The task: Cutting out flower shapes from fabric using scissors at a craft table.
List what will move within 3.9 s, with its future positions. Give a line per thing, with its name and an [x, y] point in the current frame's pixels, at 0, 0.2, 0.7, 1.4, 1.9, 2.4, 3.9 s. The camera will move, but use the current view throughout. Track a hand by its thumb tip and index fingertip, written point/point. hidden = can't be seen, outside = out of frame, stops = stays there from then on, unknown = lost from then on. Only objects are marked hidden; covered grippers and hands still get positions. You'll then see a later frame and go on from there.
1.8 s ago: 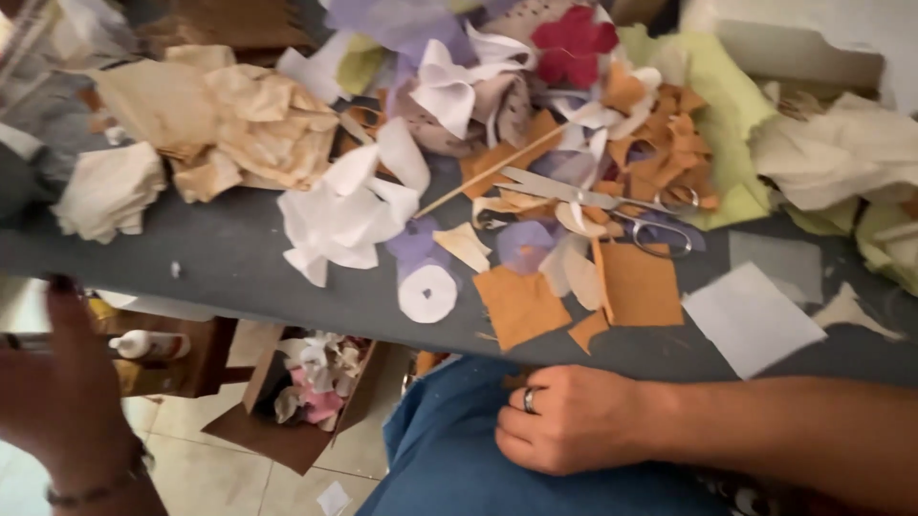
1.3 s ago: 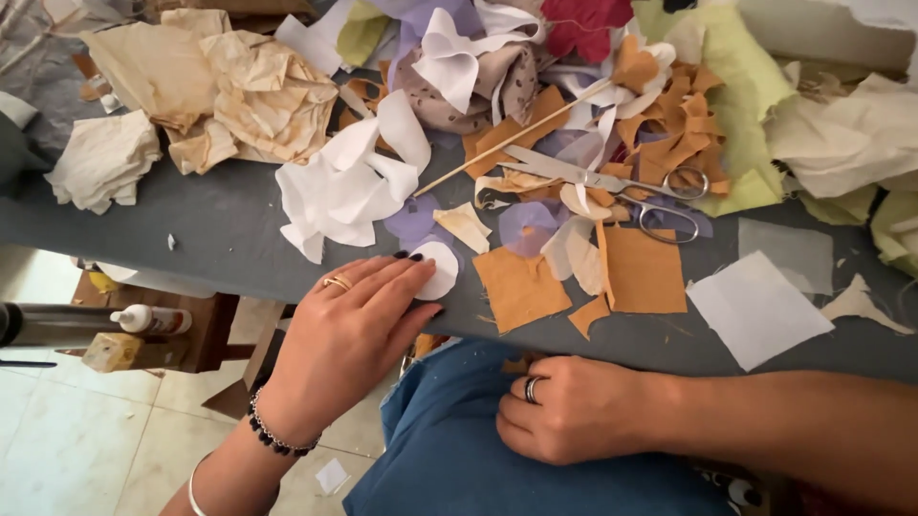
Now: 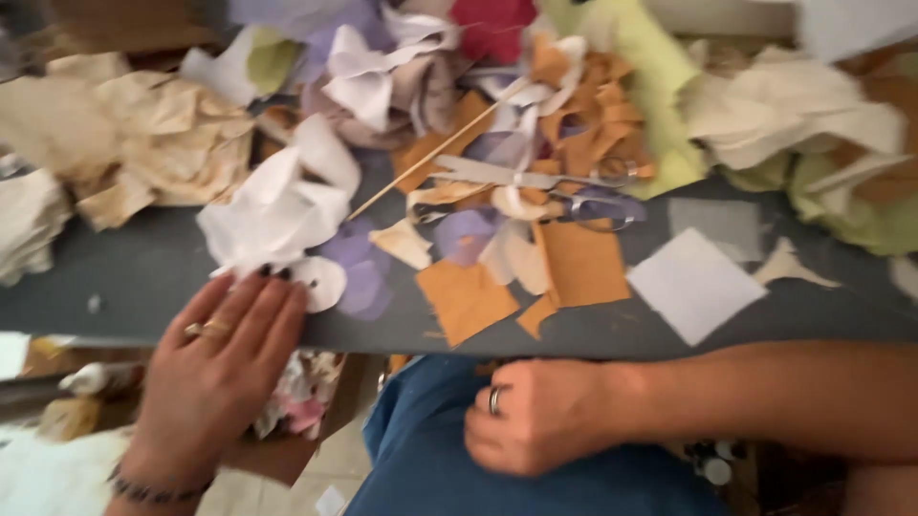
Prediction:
narrow white fabric strip: [370, 69] [370, 69] [370, 69] [370, 69] [439, 11] outside hidden
large white fabric piece: [525, 103] [525, 103] [525, 103] [525, 103] [525, 103] [525, 103] outside
left hand: [284, 331]/[305, 296] [309, 339]/[333, 298] [476, 357]/[473, 319] [468, 340]/[467, 308] [428, 17]/[393, 48] outside outside
right hand: [471, 439]/[488, 436] [522, 410]/[552, 406] [547, 294]/[533, 256] [823, 4]/outside [768, 36]/[764, 29] [731, 53]/[734, 45] [778, 16]/[784, 26]

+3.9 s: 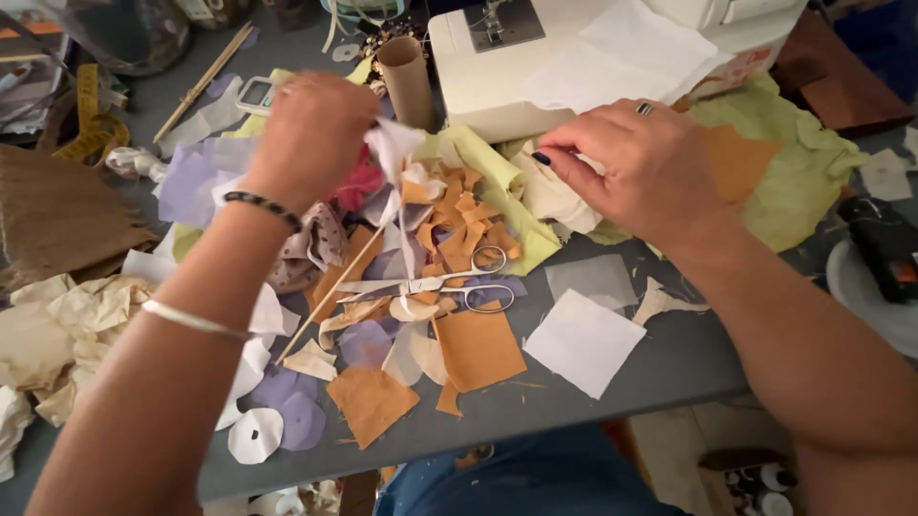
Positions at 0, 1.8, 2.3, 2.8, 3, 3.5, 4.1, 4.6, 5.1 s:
large white fabric piece: [394, 155] [551, 111] [466, 164] [697, 426] [592, 384] [571, 355] [546, 368] [552, 356] [541, 369]
left hand: [355, 115]/[366, 132] [384, 143]/[393, 171] [375, 194]/[377, 177] unknown
right hand: [547, 143]/[554, 148] [709, 38]/outside unknown

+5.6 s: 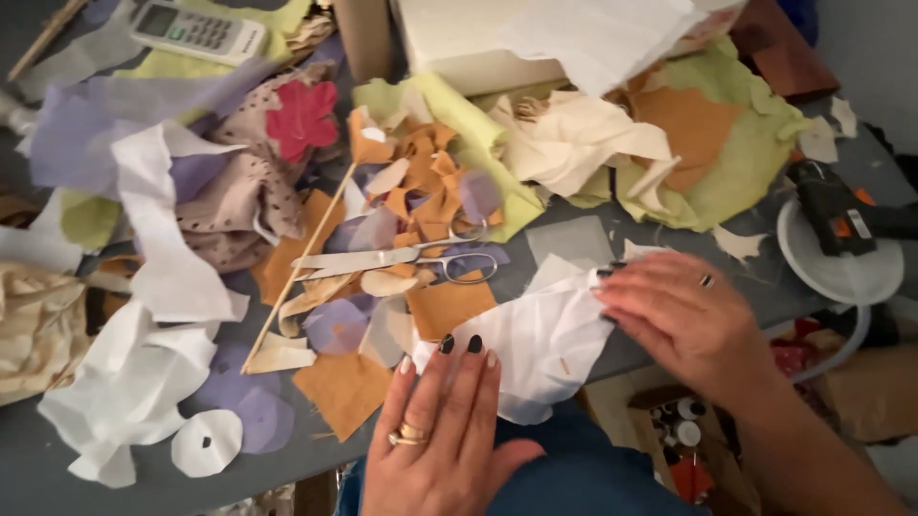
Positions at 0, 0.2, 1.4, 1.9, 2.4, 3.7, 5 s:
large white fabric piece: [542, 337] [542, 337] [554, 331] [554, 331] [554, 331] [534, 393] [518, 373]
metal scissors: [399, 257] [399, 257] [586, 176] [673, 34] hidden [552, 316] [548, 277]
red fabric flower: [303, 119] [303, 119] [303, 119] [310, 105] hidden [532, 356] [522, 332]
left hand: [546, 449]/[494, 364] [474, 360]/[468, 335] [450, 370]/[457, 331] [287, 156]/[282, 153] [258, 122]/[268, 136] [527, 323]/[493, 321] [483, 327]/[485, 313]
right hand: [607, 313]/[599, 294] [589, 278]/[572, 261] [564, 197]/[552, 181] [663, 96]/[587, 100] unknown

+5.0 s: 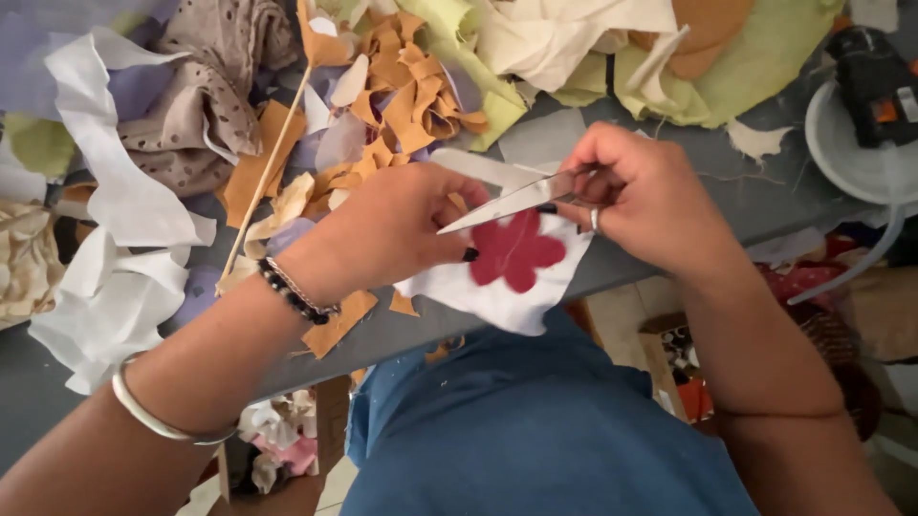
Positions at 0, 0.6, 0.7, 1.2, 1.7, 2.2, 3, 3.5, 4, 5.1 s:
large white fabric piece: [509, 294] [526, 281] [523, 280] [488, 243] [509, 222] [526, 248] [529, 246] [552, 254] [537, 251] [546, 195]
metal scissors: [542, 191] [532, 229] [534, 227] [594, 200] [782, 180] [561, 188] [526, 198] [528, 192] [531, 131] [573, 47]
red fabric flower: [514, 251] [496, 242] [495, 241] [531, 211] [686, 100] [492, 210] [488, 218] [503, 227] [499, 237] [492, 229]
left hand: [470, 247]/[473, 232] [448, 222]/[469, 227] [445, 223]/[475, 224] [436, 221]/[461, 229] [440, 226]/[440, 239] [453, 218]/[497, 201] [454, 227]/[497, 209] [495, 210]/[484, 183] [465, 217]/[480, 196] [438, 210]/[497, 206]
right hand: [560, 209]/[569, 189] [537, 266]/[553, 217] [540, 260]/[551, 217] [603, 214]/[603, 205] [724, 128]/[734, 131] [553, 213]/[563, 187] [544, 223]/[548, 193] [553, 222]/[557, 190] [535, 193]/[553, 157] [601, 93]/[625, 51]

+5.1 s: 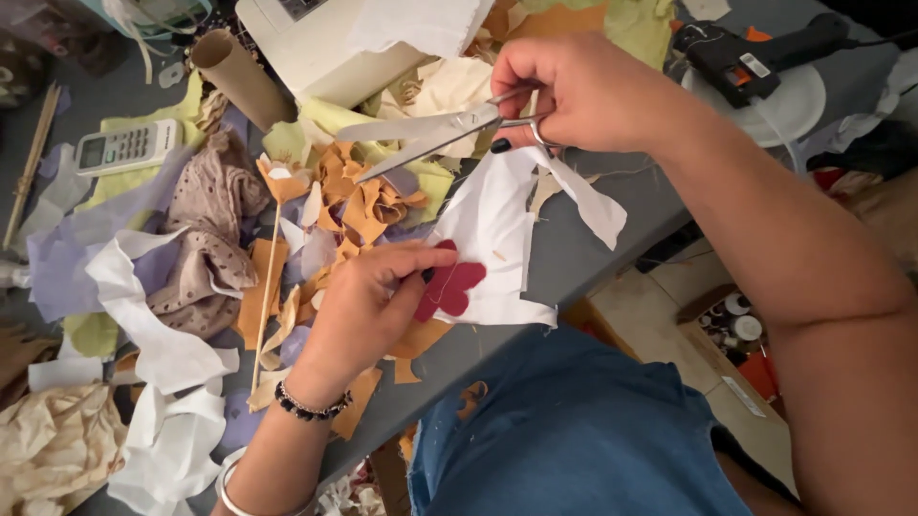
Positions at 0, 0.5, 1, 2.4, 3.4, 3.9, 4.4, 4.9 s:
large white fabric piece: [495, 236] [493, 235] [496, 220] [473, 254] [465, 261] [453, 296] stops
metal scissors: [470, 119] [657, 167] [530, 361] [510, 354] [510, 354] [514, 372] [512, 384] [514, 383]
red fabric flower: [448, 281] [430, 275] [424, 248] [419, 304] [426, 332] [442, 369] [444, 376] [451, 376]
left hand: [410, 280]/[456, 259] [414, 289]/[433, 241] [423, 279]/[415, 217] [423, 340]/[386, 286] [425, 367]/[390, 316] [437, 407]/[415, 351] [439, 413]/[420, 360] [444, 413]/[426, 358]
right hand: [508, 143]/[511, 107] [617, 256]/[618, 275] [583, 411]/[574, 442] [547, 411]/[553, 431] [552, 417]/[559, 434] [559, 422]/[561, 435] [555, 432]/[551, 439] [552, 420]/[545, 437]

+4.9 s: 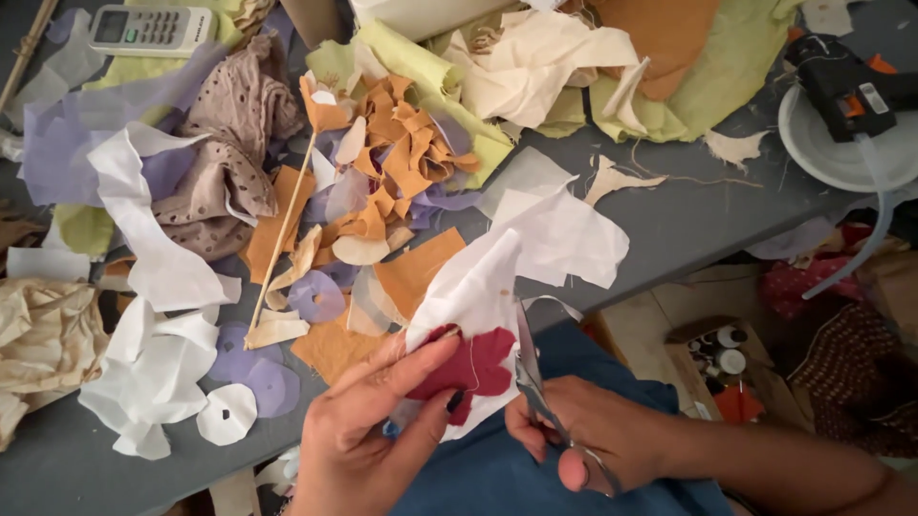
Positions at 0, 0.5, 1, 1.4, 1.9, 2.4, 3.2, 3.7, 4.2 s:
large white fabric piece: [480, 290] [486, 283] [471, 299] [394, 349] [372, 359] [262, 262] [253, 221] [274, 245] [337, 20]
metal scissors: [534, 390] [532, 374] [521, 389] [514, 397] [471, 402] [389, 222] [321, 157] [334, 1] outside
red fabric flower: [466, 367] [468, 369] [437, 390] [366, 422] [350, 430] [221, 270] [213, 194] [243, 210] [357, 65]
left hand: [450, 402]/[445, 344] [450, 402]/[449, 346] [405, 418]/[432, 369] [348, 437]/[386, 389] [328, 436]/[378, 405] [210, 291]/[252, 245] [192, 205]/[233, 154] [225, 222]/[267, 176] [351, 112]/[332, 12]
right hand: [580, 446]/[547, 447] [573, 438]/[556, 449] [554, 470]/[565, 453] [534, 469]/[561, 458] [482, 481]/[515, 443] [417, 309]/[480, 300] [331, 212]/[415, 220] [378, 71]/[398, 145] [369, 70]/[357, 24]

